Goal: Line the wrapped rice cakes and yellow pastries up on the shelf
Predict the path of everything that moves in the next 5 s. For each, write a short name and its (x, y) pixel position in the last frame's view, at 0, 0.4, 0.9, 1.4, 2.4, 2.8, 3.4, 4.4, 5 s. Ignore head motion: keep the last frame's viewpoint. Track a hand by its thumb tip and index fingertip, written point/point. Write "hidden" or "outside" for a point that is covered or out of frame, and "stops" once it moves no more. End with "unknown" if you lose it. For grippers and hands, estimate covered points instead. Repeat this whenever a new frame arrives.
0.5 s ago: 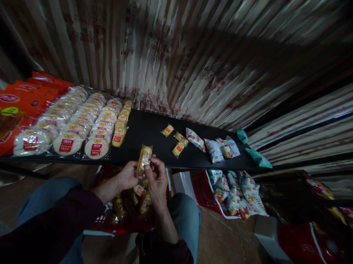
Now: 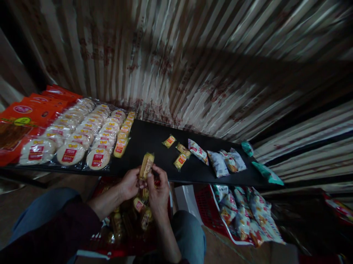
yellow wrapped pastry: (146, 166) (147, 161) (138, 155) (122, 152) (118, 153) (118, 152) (118, 150) (116, 158) (116, 158)
left hand: (147, 170)/(153, 166) (143, 162)/(145, 163) (133, 162)/(134, 155) (117, 162)/(119, 150) (115, 159)/(112, 144) (115, 159)/(113, 144) (113, 159)/(113, 142) (125, 194)/(130, 188) (128, 201)/(132, 188)
right hand: (151, 174)/(152, 167) (146, 170)/(147, 162) (137, 162)/(139, 152) (123, 158)/(125, 148) (123, 156)/(125, 149) (129, 144)/(131, 139) (127, 144)/(128, 139) (140, 197)/(137, 190) (136, 201)/(131, 192)

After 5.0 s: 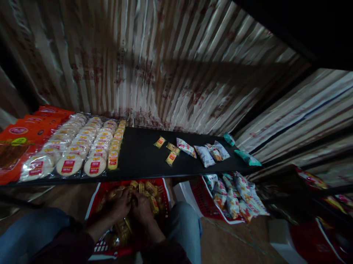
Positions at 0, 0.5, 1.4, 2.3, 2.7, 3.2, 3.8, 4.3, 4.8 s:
yellow wrapped pastry: hidden (132, 189) (130, 192) (133, 193) (135, 187) (137, 181) (142, 168) (137, 163) (139, 159)
left hand: (127, 202)/(130, 190) (129, 199)/(131, 191) (129, 199)/(129, 189) (132, 194)/(133, 190) (133, 191)/(134, 187) (135, 187)/(139, 184) (141, 174)/(144, 169) (141, 170)/(145, 165) (138, 160)/(140, 164)
right hand: (135, 201)/(130, 194) (135, 194)/(133, 189) (136, 193)/(137, 188) (139, 191)/(142, 185) (140, 191)/(140, 185) (141, 189)/(140, 184) (144, 175)/(147, 169) (140, 171)/(142, 163) (143, 167)/(144, 162)

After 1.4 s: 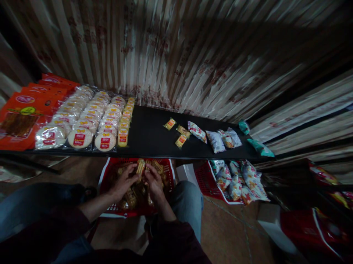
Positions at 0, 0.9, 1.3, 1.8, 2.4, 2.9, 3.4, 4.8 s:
yellow wrapped pastry: (140, 169) (143, 170) (145, 166) (148, 160) (153, 148) (148, 142) (150, 138) (151, 123)
left hand: (139, 175)/(139, 167) (142, 172)/(142, 168) (143, 168)/(144, 165) (145, 165)/(149, 163) (151, 154)/(155, 149) (151, 150)/(156, 145) (150, 140)/(151, 144) (147, 129)/(148, 125)
right hand: (146, 171)/(146, 166) (149, 169)/(152, 164) (150, 169)/(150, 164) (152, 167)/(151, 163) (155, 155)/(158, 149) (152, 151)/(154, 143) (155, 147)/(155, 142) (151, 129)/(152, 124)

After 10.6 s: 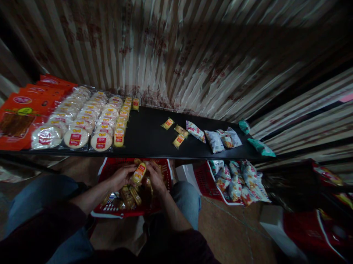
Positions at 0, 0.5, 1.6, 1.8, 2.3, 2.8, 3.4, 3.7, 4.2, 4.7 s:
left hand: (138, 169)/(140, 167) (136, 166)/(140, 163) (141, 172)/(136, 172) (141, 173)/(135, 175) (136, 175)/(131, 178) (135, 178)/(135, 179) (135, 172)/(132, 176) (134, 175)/(133, 178) (134, 175)/(136, 175) (134, 174)/(137, 175)

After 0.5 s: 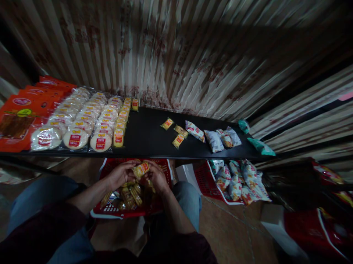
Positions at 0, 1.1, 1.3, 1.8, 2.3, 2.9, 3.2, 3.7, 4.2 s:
left hand: (136, 166)/(139, 164) (141, 173)/(136, 172) (141, 174)/(135, 175) (136, 175)/(131, 179) (135, 178)/(135, 179) (135, 173)/(132, 176) (134, 175)/(133, 178) (134, 175)/(136, 176) (134, 174)/(137, 175)

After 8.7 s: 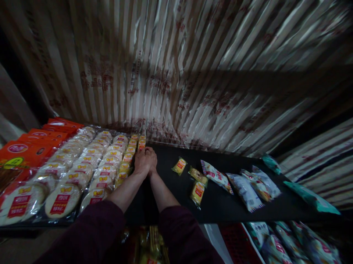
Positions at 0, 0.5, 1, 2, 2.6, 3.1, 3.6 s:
right hand: (145, 153)/(144, 149) (145, 153)/(144, 149) (148, 167)/(145, 163) (157, 252)/(151, 239) (149, 250)/(147, 229) (145, 253)/(141, 238) (148, 252)/(146, 243)

